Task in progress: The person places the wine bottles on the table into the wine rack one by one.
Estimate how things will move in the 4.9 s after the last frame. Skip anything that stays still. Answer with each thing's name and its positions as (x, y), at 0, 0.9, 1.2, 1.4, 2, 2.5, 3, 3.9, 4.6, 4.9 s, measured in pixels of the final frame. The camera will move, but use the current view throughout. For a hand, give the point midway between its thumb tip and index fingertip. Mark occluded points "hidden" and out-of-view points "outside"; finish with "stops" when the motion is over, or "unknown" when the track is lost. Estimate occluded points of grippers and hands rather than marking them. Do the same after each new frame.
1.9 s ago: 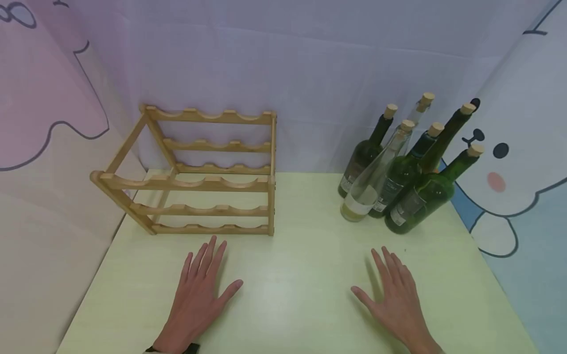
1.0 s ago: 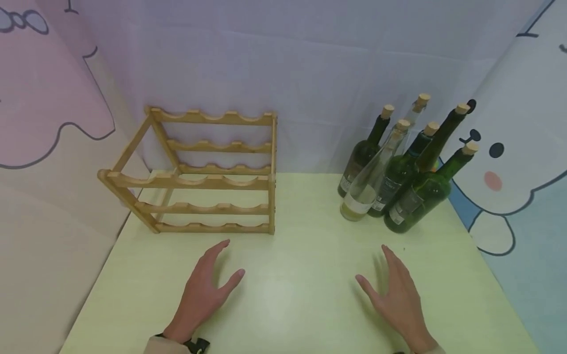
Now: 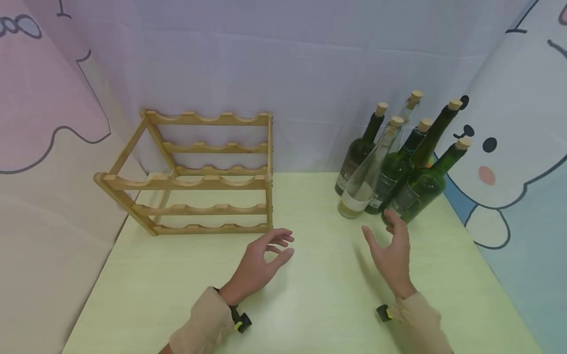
clear wine bottle with white and gold label: (367, 176) (367, 176) (365, 175) (357, 175) (352, 176) (351, 179) (348, 191) (340, 207) (318, 230) (312, 236)
left hand: (292, 243) (305, 237) (302, 238) (297, 239) (296, 240) (295, 240) (294, 246) (278, 239) (274, 224) (282, 240)
right hand: (374, 220) (366, 190) (360, 183) (354, 183) (340, 191) (336, 198) (333, 212) (339, 210) (343, 215) (339, 217)

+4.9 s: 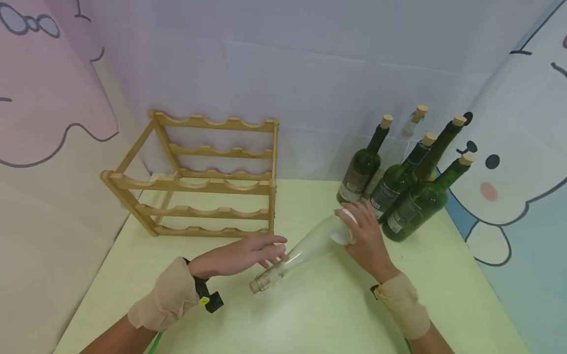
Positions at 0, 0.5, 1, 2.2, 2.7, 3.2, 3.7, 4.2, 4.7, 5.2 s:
clear wine bottle with white and gold label: (313, 243) (306, 246) (303, 245) (292, 249) (282, 255) (268, 268) (247, 264) (230, 265) (210, 263) (192, 259)
left hand: (283, 245) (283, 267) (274, 271) (251, 273) (237, 278) (221, 285) (199, 286) (182, 289) (161, 296) (140, 299)
right hand: (341, 225) (330, 229) (326, 234) (326, 238) (324, 241) (341, 225) (347, 217) (348, 208) (331, 190) (306, 173)

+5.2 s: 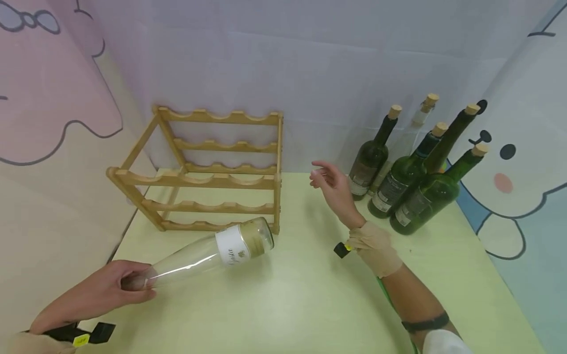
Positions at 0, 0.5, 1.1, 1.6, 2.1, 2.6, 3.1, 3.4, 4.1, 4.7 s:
clear wine bottle with white and gold label: (198, 255) (190, 243) (190, 233) (197, 229) (206, 231) (213, 234) (221, 235) (230, 233) (244, 221) (249, 202)
left hand: (148, 294) (146, 281) (146, 276) (151, 276) (168, 282) (181, 292) (196, 298) (215, 300) (244, 286) (254, 270)
right hand: (312, 167) (285, 151) (276, 150) stops

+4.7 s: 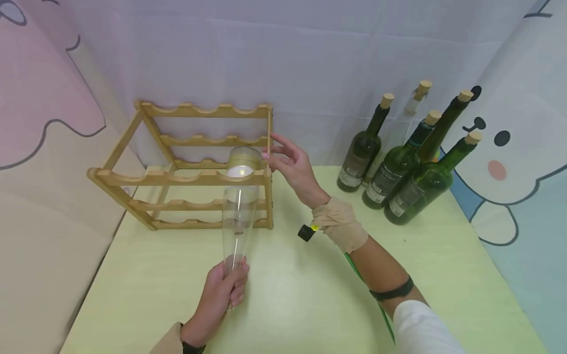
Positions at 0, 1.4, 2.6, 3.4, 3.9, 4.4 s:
clear wine bottle with white and gold label: (240, 200) (241, 180) (243, 173) stops
left hand: (247, 269) (248, 234) (247, 218) (251, 215) (250, 224) (251, 221)

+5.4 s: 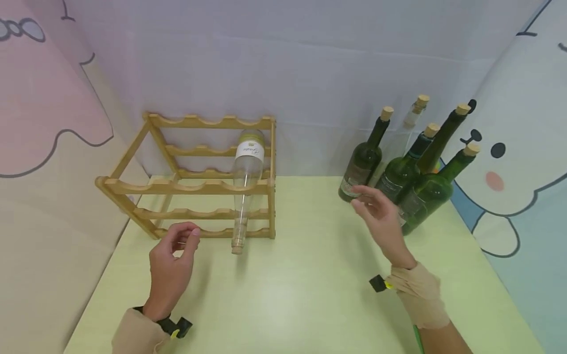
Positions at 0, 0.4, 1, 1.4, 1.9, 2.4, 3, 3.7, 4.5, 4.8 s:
green wine bottle with white and blue-gray labels: (429, 194) (429, 194) (429, 194) (430, 196) (429, 196) (421, 202) (391, 205) (365, 228) (363, 231) (359, 234)
left hand: (198, 230) (218, 219) (294, 197) (326, 195) (336, 204) (328, 205) (324, 196) (340, 215) (322, 238) (317, 246)
right hand: (353, 195) (452, 195) (427, 195) (411, 196) (409, 199) (406, 207) (384, 213) (366, 229) (363, 232) (359, 235)

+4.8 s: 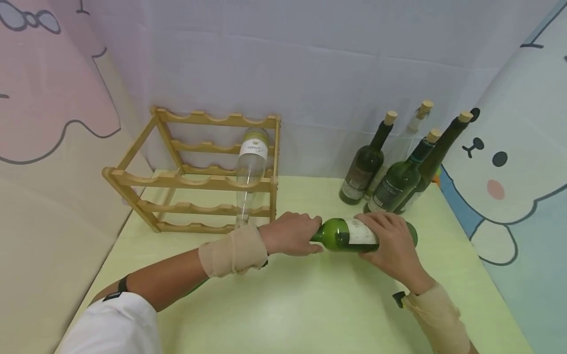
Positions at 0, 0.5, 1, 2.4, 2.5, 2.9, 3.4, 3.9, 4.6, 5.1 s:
green wine bottle with white and blue-gray labels: (358, 235) (353, 234) (347, 234) (305, 231) (301, 229) (279, 225) (257, 228) (238, 231) (192, 224) (172, 225)
left hand: (316, 245) (306, 244) (300, 241) (255, 235) (251, 235) (231, 230) (206, 237) (183, 244) (143, 241) (120, 251)
right hand: (358, 236) (352, 237) (353, 235) (378, 199) (375, 198) (349, 189) (299, 159) (276, 146) stops

